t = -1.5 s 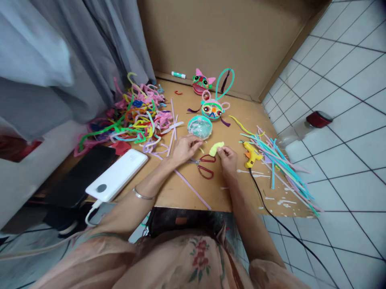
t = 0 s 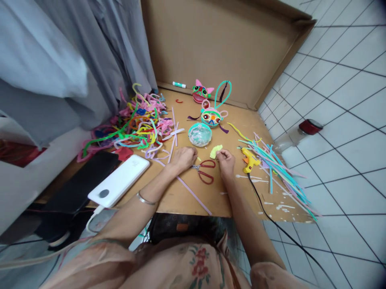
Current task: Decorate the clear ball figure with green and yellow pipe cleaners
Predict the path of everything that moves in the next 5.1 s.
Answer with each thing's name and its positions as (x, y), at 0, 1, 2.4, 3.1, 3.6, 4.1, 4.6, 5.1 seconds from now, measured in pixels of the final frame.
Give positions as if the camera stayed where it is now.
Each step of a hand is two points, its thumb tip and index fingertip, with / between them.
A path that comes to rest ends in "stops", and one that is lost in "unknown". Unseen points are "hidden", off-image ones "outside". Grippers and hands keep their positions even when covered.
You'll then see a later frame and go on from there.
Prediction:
folded yellow pipe cleaner ear piece: (216, 150) (214, 143) (198, 129) (202, 139) stops
yellow hot glue gun: (250, 160) (250, 160) hidden (228, 132) stops
left hand: (195, 156)/(195, 156) (196, 155)/(195, 157) (200, 131)/(201, 127) (203, 141)/(204, 136) stops
right hand: (217, 151)/(217, 153) (216, 142)/(216, 144) unknown

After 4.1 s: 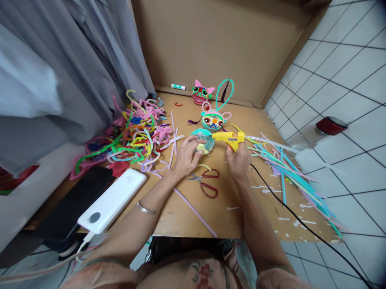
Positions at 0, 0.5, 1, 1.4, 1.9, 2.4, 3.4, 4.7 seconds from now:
folded yellow pipe cleaner ear piece: (202, 149) (202, 148) (202, 149) (202, 148) (202, 148) (202, 148) (202, 148) (217, 131)
yellow hot glue gun: (230, 139) (229, 138) (230, 139) (229, 139) (231, 140) (230, 139) (237, 142) (244, 156)
right hand: (230, 146)/(234, 142) (230, 146)/(234, 142) (232, 147)/(235, 143) (230, 146)/(233, 142) (232, 148)/(236, 144) (231, 147)/(235, 142) (233, 147)/(240, 146) (213, 133)/(217, 131)

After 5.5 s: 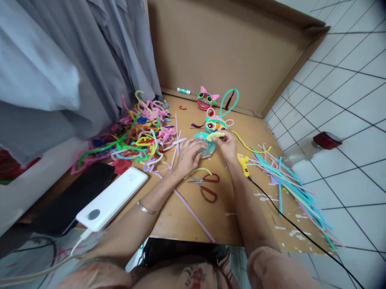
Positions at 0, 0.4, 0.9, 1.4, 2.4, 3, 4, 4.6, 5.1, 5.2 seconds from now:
left hand: (204, 152)/(206, 151) (204, 153)/(206, 150) (204, 154)/(206, 148) (209, 147)/(206, 147) (207, 146)/(206, 136) (205, 144)/(205, 139) stops
right hand: (211, 137)/(214, 135) (211, 136)/(213, 135) (211, 137)/(213, 135) (211, 139)/(212, 135) (211, 140)/(211, 136) (211, 141)/(209, 138) (208, 141)/(211, 125) stops

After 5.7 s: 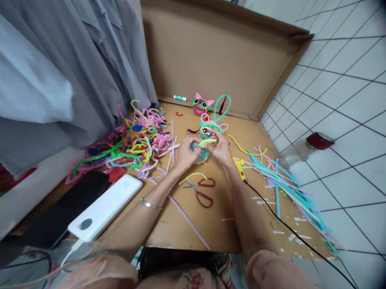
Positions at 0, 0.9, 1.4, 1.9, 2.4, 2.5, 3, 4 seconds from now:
right hand: (205, 147)/(206, 131) (200, 145)/(205, 132) (202, 146)/(205, 133) (208, 137)/(207, 142) (206, 142)/(208, 136) (209, 141)/(211, 136) (213, 139)/(214, 140) (202, 148)/(206, 143)

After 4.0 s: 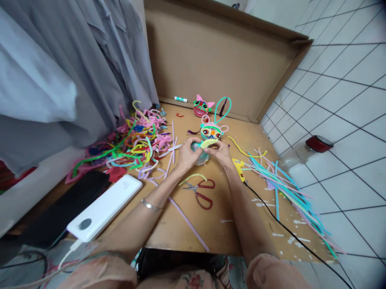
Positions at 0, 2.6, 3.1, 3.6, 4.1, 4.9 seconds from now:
clear ball with green pipe cleaner trim: (200, 153) (202, 149) (202, 148) (201, 149) (202, 150) (210, 151)
folded yellow pipe cleaner ear piece: (209, 143) (217, 143) (217, 142) (216, 141) (218, 142) (227, 147)
left hand: (199, 150)/(200, 143) (205, 156)/(195, 140) (205, 157)/(197, 140) (204, 156)/(195, 139) (204, 157)/(197, 140) (212, 160)/(204, 142)

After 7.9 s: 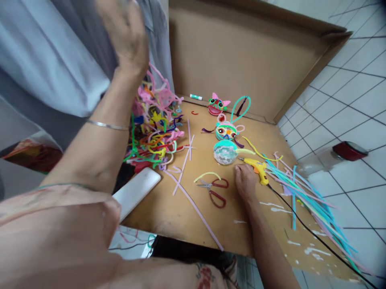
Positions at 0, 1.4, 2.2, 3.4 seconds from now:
long pale yellow pipe cleaner: hidden (232, 155) (210, 162) (212, 175)
tangled pile of colorful pipe cleaners: (154, 120) (157, 140) stops
left hand: (137, 10)/(159, 2) (163, 113)/(166, 108) (209, 142)/(208, 155) (157, 98)/(157, 101)
right hand: (237, 166)/(233, 169) (239, 139)/(228, 151) (214, 170)/(208, 175) (254, 182)/(253, 185)

